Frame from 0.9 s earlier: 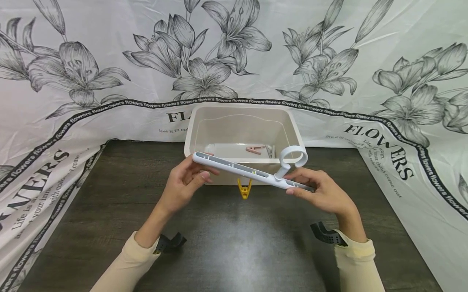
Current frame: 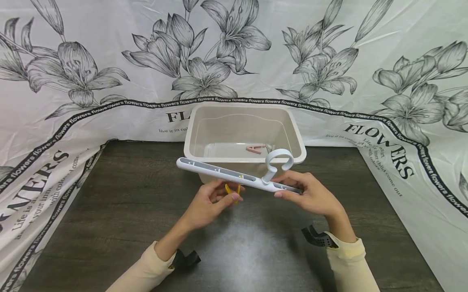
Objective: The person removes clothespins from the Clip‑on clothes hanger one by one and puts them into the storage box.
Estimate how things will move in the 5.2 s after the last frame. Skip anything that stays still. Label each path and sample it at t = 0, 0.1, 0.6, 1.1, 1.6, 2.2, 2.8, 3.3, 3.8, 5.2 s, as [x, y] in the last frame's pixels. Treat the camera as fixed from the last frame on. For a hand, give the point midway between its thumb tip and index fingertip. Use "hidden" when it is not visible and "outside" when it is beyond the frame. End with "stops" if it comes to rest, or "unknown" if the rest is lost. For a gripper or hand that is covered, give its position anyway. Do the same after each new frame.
white plastic clip hanger: [242, 178] [241, 179] [240, 179] [235, 177] [232, 176] [231, 176] [237, 171] [247, 166] [252, 166] [253, 170]
yellow clothespin: [233, 189] [232, 189] [229, 189] [222, 187] [217, 186] [200, 175] [208, 177] [208, 174] [196, 164] [196, 123]
left hand: [236, 192] [238, 193] [236, 195] [227, 191] [224, 190] [208, 179] [214, 181] [212, 180] [199, 169] [198, 128]
right hand: [273, 192] [272, 191] [270, 191] [265, 193] [263, 194] [260, 195] [268, 190] [279, 186] [284, 185] [286, 188]

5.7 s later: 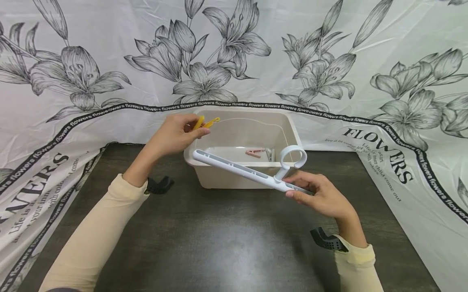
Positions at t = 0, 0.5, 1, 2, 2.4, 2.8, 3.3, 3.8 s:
white plastic clip hanger: [253, 174] [252, 175] [250, 177] [242, 197] [239, 209] [239, 214] [237, 224] [235, 229]
yellow clothespin: [204, 124] [237, 159] stops
left hand: [203, 131] [201, 124] [212, 149] [208, 198] [200, 211] [199, 219] [199, 226] [197, 232]
right hand: [285, 192] [284, 192] [282, 192] [273, 205] [274, 214] [277, 220] [273, 229] [270, 232]

